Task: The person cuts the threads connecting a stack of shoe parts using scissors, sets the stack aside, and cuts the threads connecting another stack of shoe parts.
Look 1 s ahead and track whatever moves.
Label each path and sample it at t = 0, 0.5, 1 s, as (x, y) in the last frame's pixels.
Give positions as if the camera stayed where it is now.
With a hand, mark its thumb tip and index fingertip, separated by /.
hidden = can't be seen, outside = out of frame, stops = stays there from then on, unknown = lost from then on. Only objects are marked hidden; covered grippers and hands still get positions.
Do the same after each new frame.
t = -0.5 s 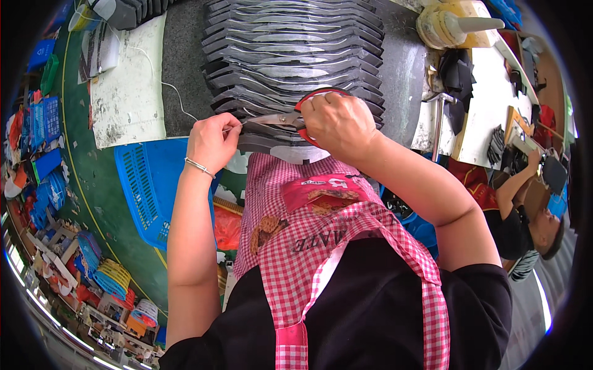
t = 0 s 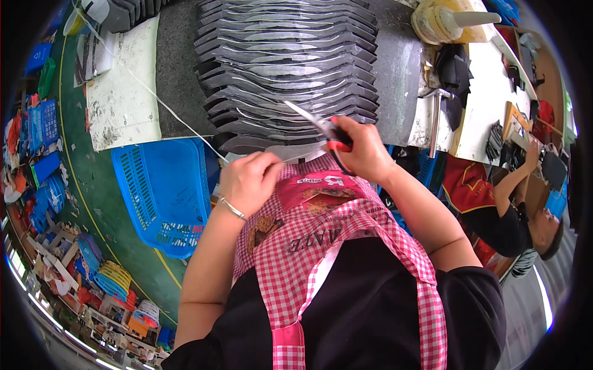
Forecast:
red-handled scissors: (325, 128) (337, 119) (302, 131)
long white string: (156, 96) (161, 105) (159, 109)
left hand: (279, 164)/(275, 163) (255, 144)/(243, 150) (238, 133)/(227, 137)
right hand: (328, 143)/(330, 123) (344, 135)/(348, 116) (317, 142)/(320, 118)

